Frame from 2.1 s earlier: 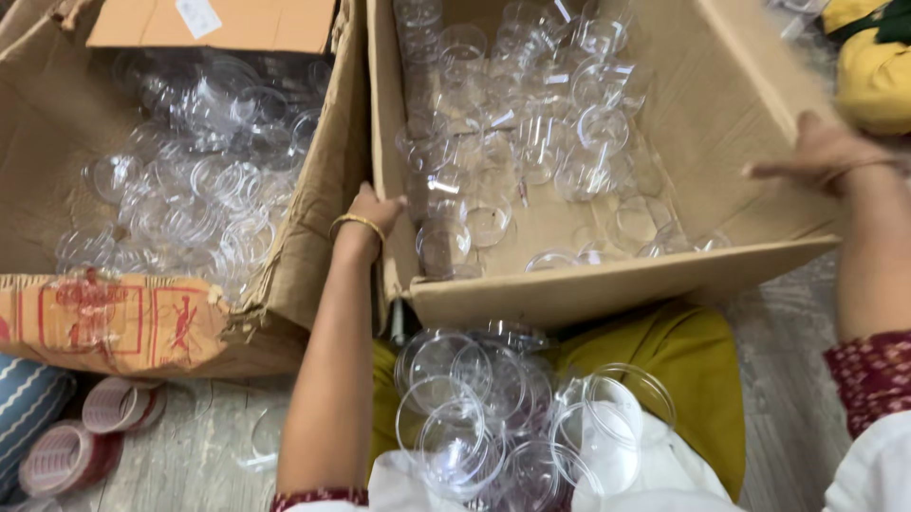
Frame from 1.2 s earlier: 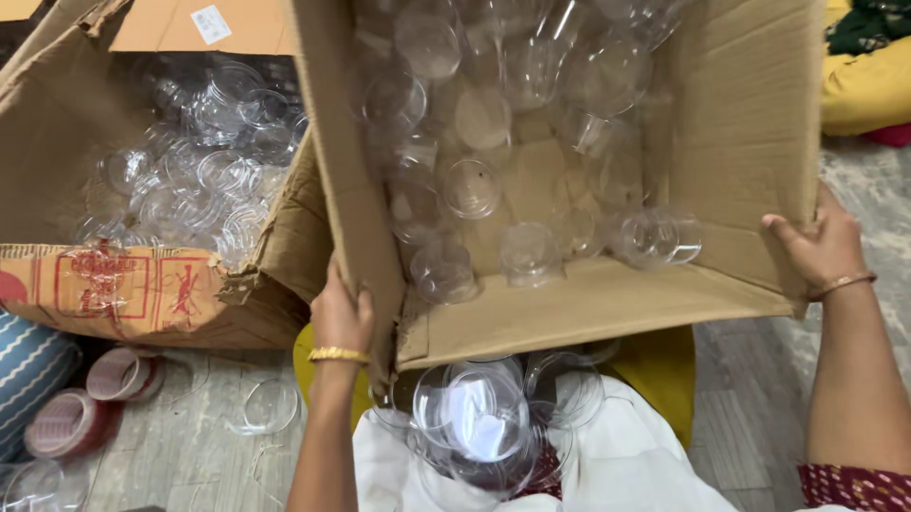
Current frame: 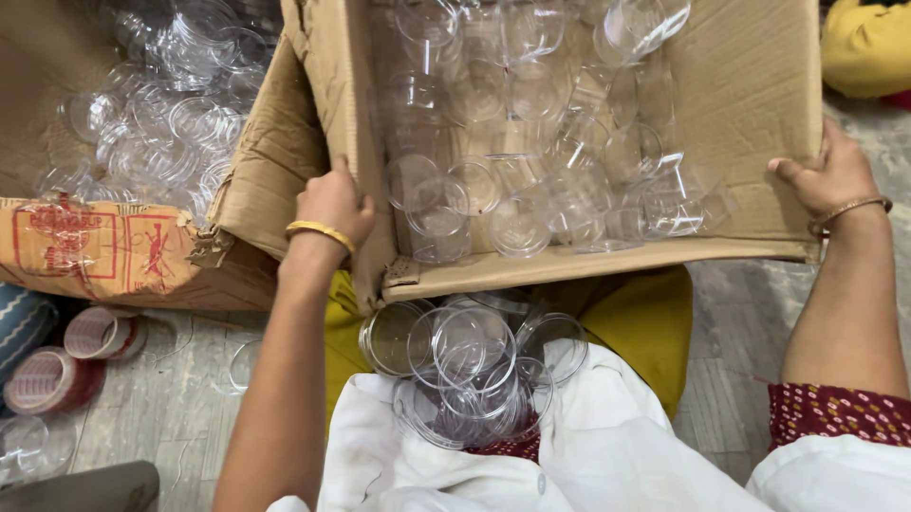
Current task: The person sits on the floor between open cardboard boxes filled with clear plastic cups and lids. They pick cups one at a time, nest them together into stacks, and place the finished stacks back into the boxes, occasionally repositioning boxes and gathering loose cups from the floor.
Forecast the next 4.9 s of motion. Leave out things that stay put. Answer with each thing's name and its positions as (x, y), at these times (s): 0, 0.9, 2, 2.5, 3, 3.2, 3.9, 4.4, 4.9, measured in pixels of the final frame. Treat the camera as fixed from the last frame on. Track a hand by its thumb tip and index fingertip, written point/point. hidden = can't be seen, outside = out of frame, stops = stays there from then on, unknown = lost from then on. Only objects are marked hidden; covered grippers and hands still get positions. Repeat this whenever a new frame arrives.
plain brown cardboard box: (555, 114) (551, 92) (556, 120) stops
left hand: (365, 197)/(341, 163) (361, 165)/(342, 160) (434, 290)/(425, 295) (450, 306)/(450, 304) (438, 298)/(440, 300) (445, 296)/(447, 292) (455, 297)/(468, 270) (455, 290)/(471, 264) (441, 307)/(471, 263)
right hand: (772, 163)/(804, 121) (745, 139)/(766, 105) (519, 289)/(522, 285) (527, 303)/(501, 271) (513, 307)/(485, 269) (507, 305)/(489, 270) (497, 293)/(484, 270) (503, 294)/(483, 272) (496, 292)/(479, 268)

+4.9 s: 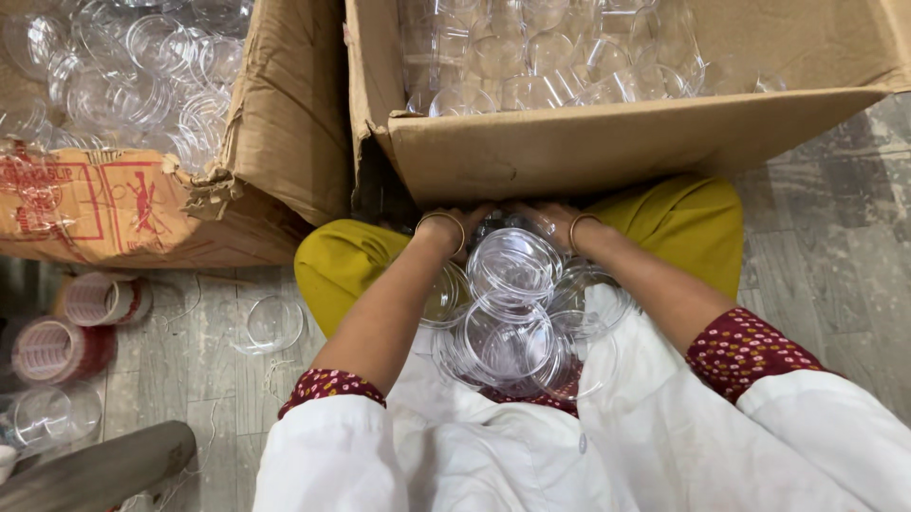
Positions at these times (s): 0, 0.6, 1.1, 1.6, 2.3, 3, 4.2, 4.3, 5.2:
plain brown cardboard box: (584, 43) (584, 43) (584, 43) (584, 43) (574, 40) (564, 32) (550, 35) (545, 24) (559, 13)
pile of clear plastic lids: (510, 299) (510, 305) (515, 328) (517, 340) (514, 333) (504, 277) (501, 188) (501, 179) (501, 179)
left hand: (466, 252)/(494, 203) (481, 233)/(495, 208) (507, 270)/(528, 237) (476, 297)/(516, 225) (429, 182)/(422, 152) (486, 222)/(481, 199) (501, 229)/(489, 221) (507, 216)/(496, 205) (502, 0)/outside
right hand: (523, 233)/(503, 208) (542, 236)/(510, 207) (587, 278)/(546, 241) (522, 272)/(502, 219) (527, 302)/(492, 240) (564, 273)/(530, 248) outside/(485, 1) (543, 59)/(505, 68) outside

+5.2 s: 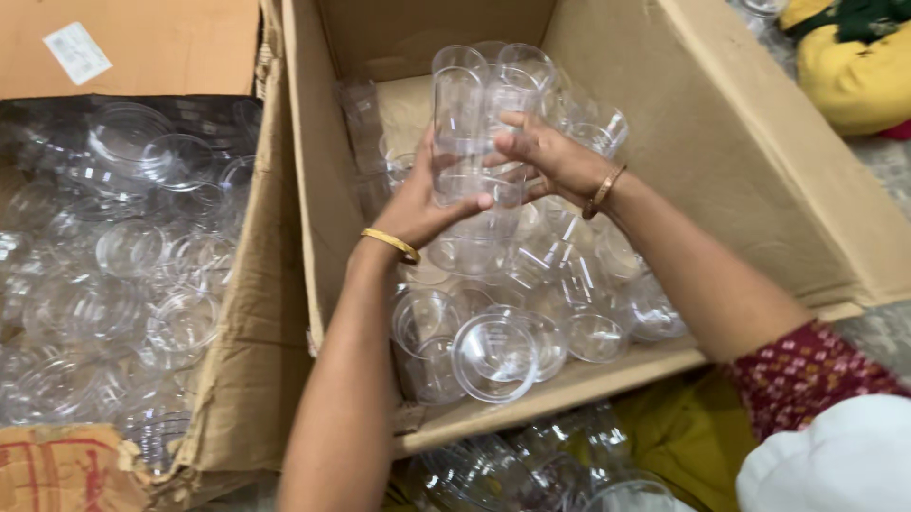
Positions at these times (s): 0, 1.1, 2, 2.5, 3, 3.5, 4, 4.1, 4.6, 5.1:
stack of clear plastic cups: (467, 142) (475, 188) (447, 240) (458, 225) (469, 214) hidden hidden hidden hidden hidden
stack of clear plastic cups: hidden (519, 96) (519, 96) (519, 96) (519, 96) (519, 96) (513, 96) (513, 98) (536, 177) (531, 269)
left hand: (486, 213)/(432, 124) (514, 217)/(432, 139) (475, 232)/(384, 153) (498, 229)/(419, 129) (512, 230)/(425, 149) (506, 320)/(468, 197) (470, 320)/(458, 262) (471, 320)/(458, 258) (490, 255)/(448, 162) (514, 323)/(463, 234)
right hand: (510, 149)/(511, 117) (481, 135)/(504, 170) (508, 156)/(530, 195) (468, 164)/(476, 202) (464, 153)/(484, 189) (490, 236)/(501, 252) (522, 120)/(522, 76) (514, 124)/(516, 95) (569, 156)/(578, 142) (563, 155)/(585, 201)

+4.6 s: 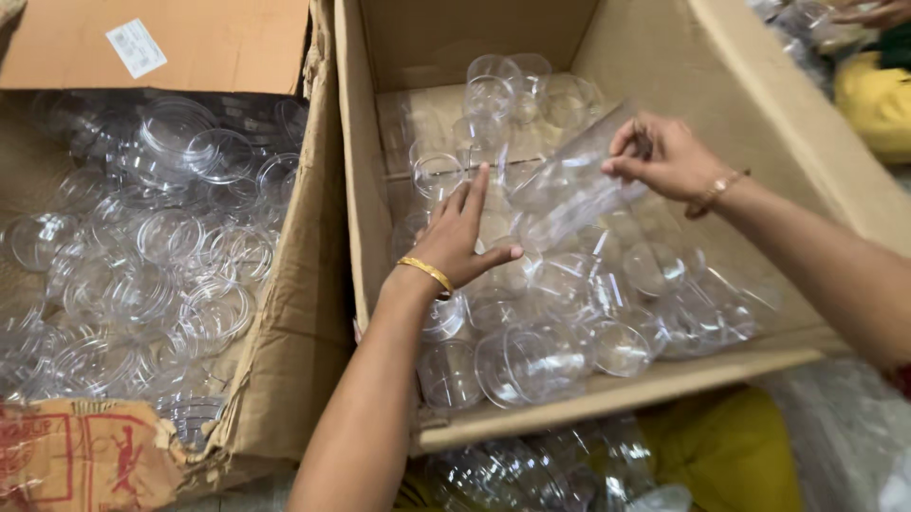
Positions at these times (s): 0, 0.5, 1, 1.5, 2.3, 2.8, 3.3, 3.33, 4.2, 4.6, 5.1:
stack of clear plastic cups: (572, 185) (569, 273) (580, 273) (487, 238) (520, 237) (546, 269) (530, 310) (532, 304) (519, 313) (531, 317) hidden
left hand: (520, 260)/(483, 167) (543, 329)/(494, 237) (544, 336)/(510, 241) (487, 259)/(419, 202) (432, 223)/(439, 201) (539, 268)/(467, 224) (531, 294)/(470, 251) (530, 291)/(468, 248) (535, 293)/(454, 246) (542, 297)/(498, 227) (490, 322)/(486, 308)
right hand: (603, 167)/(612, 153) (599, 165)/(618, 212) (615, 152)/(625, 192) (779, 290)/(746, 284) (645, 252)/(630, 234) (579, 174)/(600, 225) (679, 138)/(660, 186) (658, 148)/(646, 192) (609, 168)/(595, 187) (552, 274)/(550, 267) (530, 122)/(506, 110)

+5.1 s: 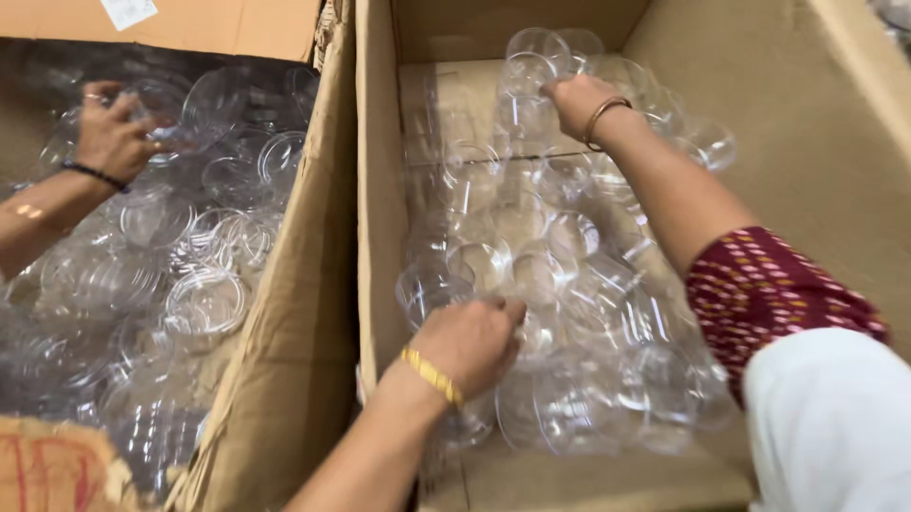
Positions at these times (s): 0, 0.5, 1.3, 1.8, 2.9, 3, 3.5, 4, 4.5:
stack of clear plastic cups: (534, 78) (563, 58) (582, 71) (585, 58) (526, 64) (505, 87) (549, 228) (548, 276) (552, 278)
left hand: (509, 343)/(505, 326) (480, 331)/(493, 296) (507, 233)/(523, 196) (514, 294)/(516, 263) (495, 205)/(455, 155) (504, 187)/(450, 130) (572, 271)/(495, 156) (565, 327)/(517, 205) (567, 325)/(514, 226)
right hand: (568, 108)/(541, 92) (572, 96)/(557, 89) (577, 194)/(560, 175) (559, 81)/(552, 37) (555, 92)/(555, 91) (546, 113)/(544, 113) (593, 237)/(592, 239) (605, 257)/(588, 268) (669, 218)/(651, 224)

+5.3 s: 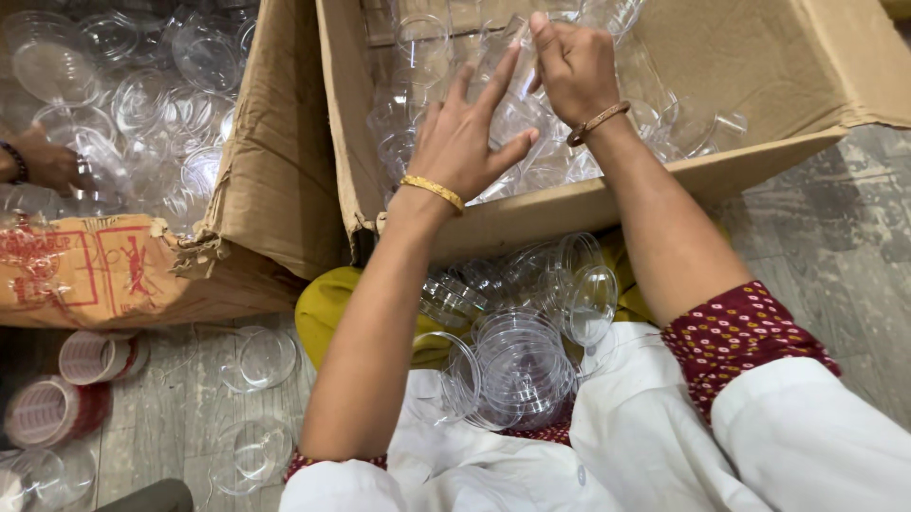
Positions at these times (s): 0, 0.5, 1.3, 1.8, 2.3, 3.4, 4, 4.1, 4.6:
stack of clear plastic cups: (510, 71) (616, 39) hidden hidden hidden hidden hidden hidden hidden
clear plastic cup: hidden (434, 85) (421, 108) (414, 112) (479, 159) (517, 155) (529, 119) stops
clear round plastic lid: (592, 303) (592, 303) (592, 303) (579, 297) (539, 163) (575, 158) (535, 112) stops
clear plastic cup: hidden hidden hidden hidden hidden hidden (418, 172) (417, 171) (461, 150)
left hand: (535, 139)/(512, 43) (484, 112)/(394, 2) (364, 85)/(375, 82) (359, 88)/(390, 52) (462, 141)/(488, 98) (443, 117)/(472, 62) (401, 186)/(421, 149) (403, 178)/(413, 144) (429, 106)/(439, 73)
right hand: (538, 11)/(540, 66) outside (545, 175)/(526, 116) (548, 331)/(574, 247) (501, 242)/(556, 93) (532, 233)/(595, 76) (716, 278)/(783, 241) (709, 267)/(774, 233) (565, 284)/(566, 244)

